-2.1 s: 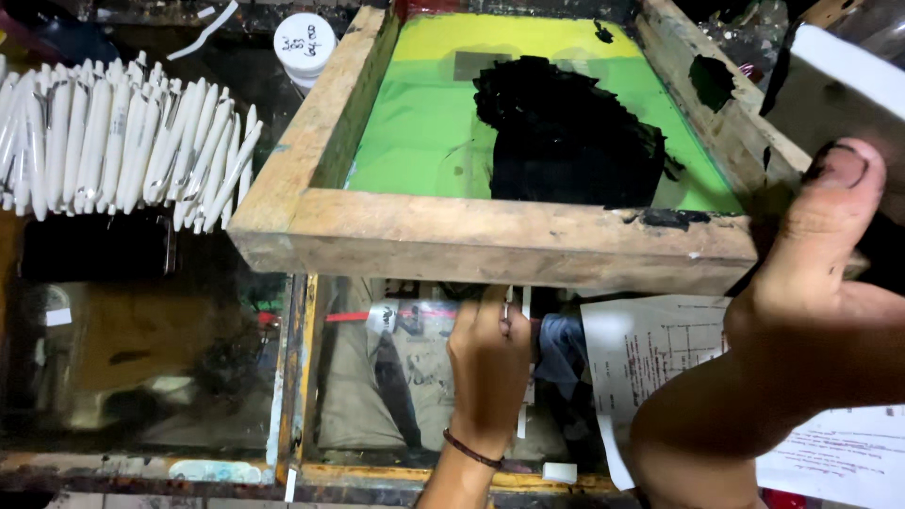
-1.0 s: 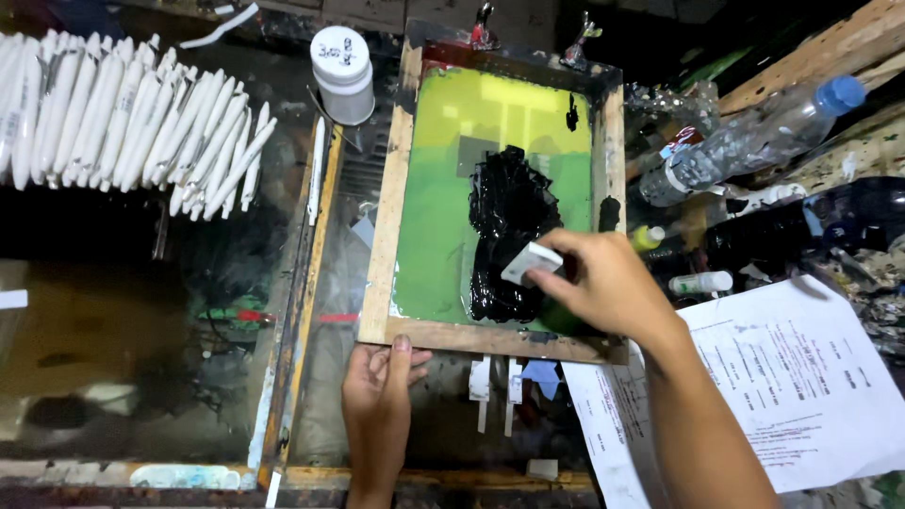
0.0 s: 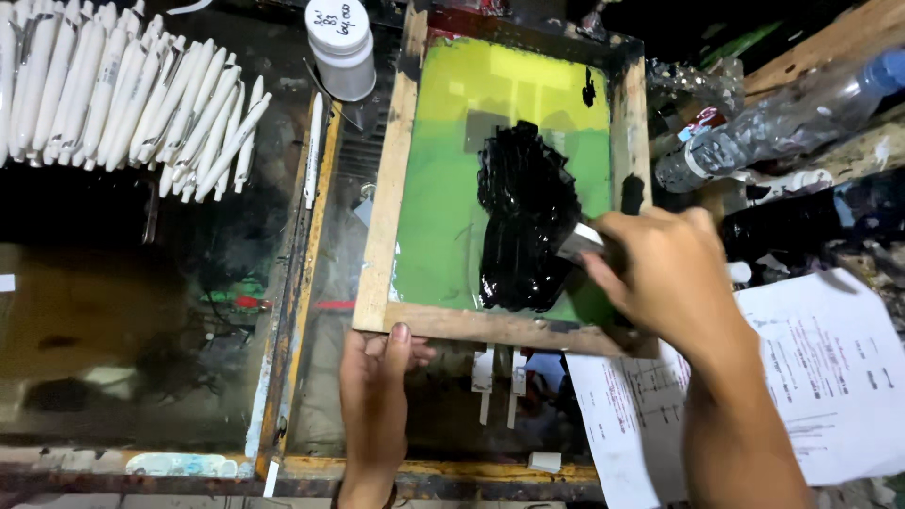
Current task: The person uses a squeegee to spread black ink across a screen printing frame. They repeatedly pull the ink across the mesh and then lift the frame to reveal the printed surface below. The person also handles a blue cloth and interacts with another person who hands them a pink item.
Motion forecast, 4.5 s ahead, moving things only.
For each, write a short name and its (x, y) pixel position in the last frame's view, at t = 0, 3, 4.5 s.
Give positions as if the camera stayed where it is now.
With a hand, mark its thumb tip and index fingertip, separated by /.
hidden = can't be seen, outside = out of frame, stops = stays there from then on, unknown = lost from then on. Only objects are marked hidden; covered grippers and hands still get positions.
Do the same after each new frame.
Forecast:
wooden screen printing frame: (506, 177) hidden (580, 145)
left hand: (401, 329)/(405, 316) outside (175, 208)/(174, 177)

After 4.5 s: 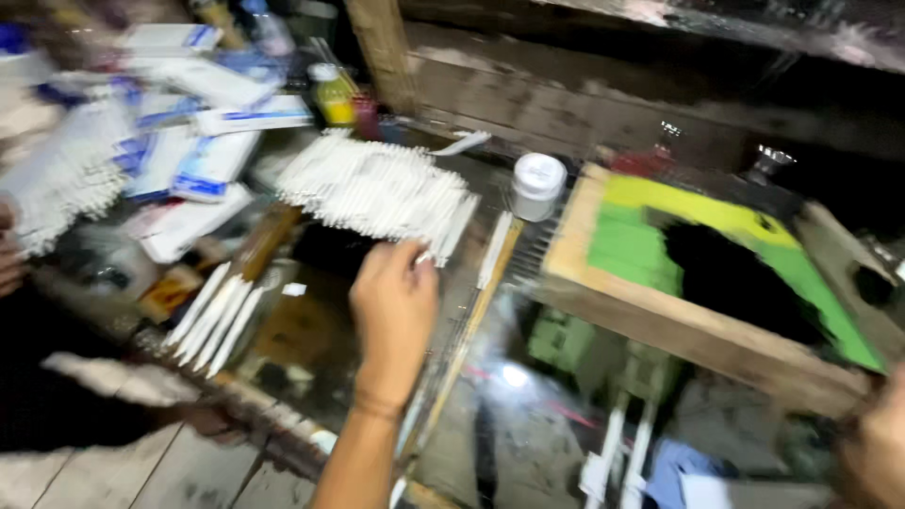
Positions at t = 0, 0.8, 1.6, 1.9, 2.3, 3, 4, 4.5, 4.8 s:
wooden screen printing frame: (721, 283) (727, 261) (733, 260) (729, 256) (727, 258) (647, 308) (706, 277) (708, 278) (681, 289)
small white squeegee: hidden outside outside outside outside (772, 322) outside outside (891, 358)
white pen: hidden (558, 378) (638, 418) (641, 415) (647, 416) hidden hidden hidden (630, 425)
left hand: (422, 266)/(428, 249) (543, 407)/(543, 396) (642, 412)/(649, 389) (644, 412)/(651, 388) (654, 413)/(649, 384) (535, 411)/(518, 402) (640, 418)/(643, 394) (641, 419)/(645, 396) (643, 417)/(632, 439)
right hand: (854, 403)/(866, 372) outside outside outside outside (776, 336)/(793, 317) outside outside unknown

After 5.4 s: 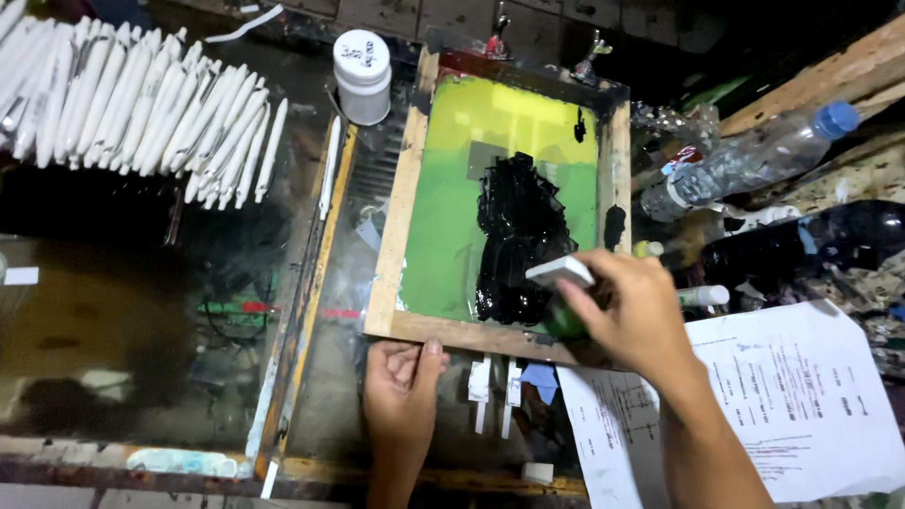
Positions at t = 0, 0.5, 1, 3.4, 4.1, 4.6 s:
wooden screen printing frame: (506, 205) (495, 201) (495, 201) hidden hidden (568, 178)
small white squeegee: (560, 273) (518, 292) (549, 245) hidden hidden (735, 174)
left hand: (431, 345)/(418, 349) (429, 341)/(419, 348) (431, 341)/(417, 345) outside (264, 215)/(249, 197) (287, 208)/(287, 202)
right hand: (562, 288)/(564, 264) (521, 300)/(529, 281) (553, 259)/(565, 234) unknown

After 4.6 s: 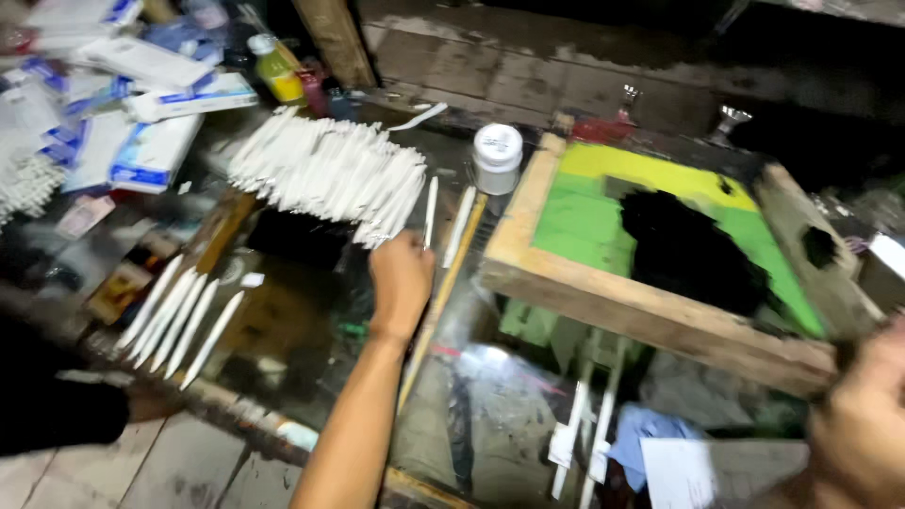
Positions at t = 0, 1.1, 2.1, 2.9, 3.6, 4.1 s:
wooden screen printing frame: (679, 254) (680, 238) (647, 242) (656, 242) (590, 276) (583, 272)
small white squeegee: (885, 269) outside outside outside (626, 342) (599, 368)
left hand: (423, 256)/(424, 251) (600, 388)/(602, 363) (609, 392)/(600, 358) (601, 388)/(588, 390) (514, 391)/(505, 384) (509, 391)/(504, 387)
right hand: (899, 318)/(869, 383) (904, 320)/outside outside outside (631, 361)/(636, 340) (604, 381)/(611, 362)

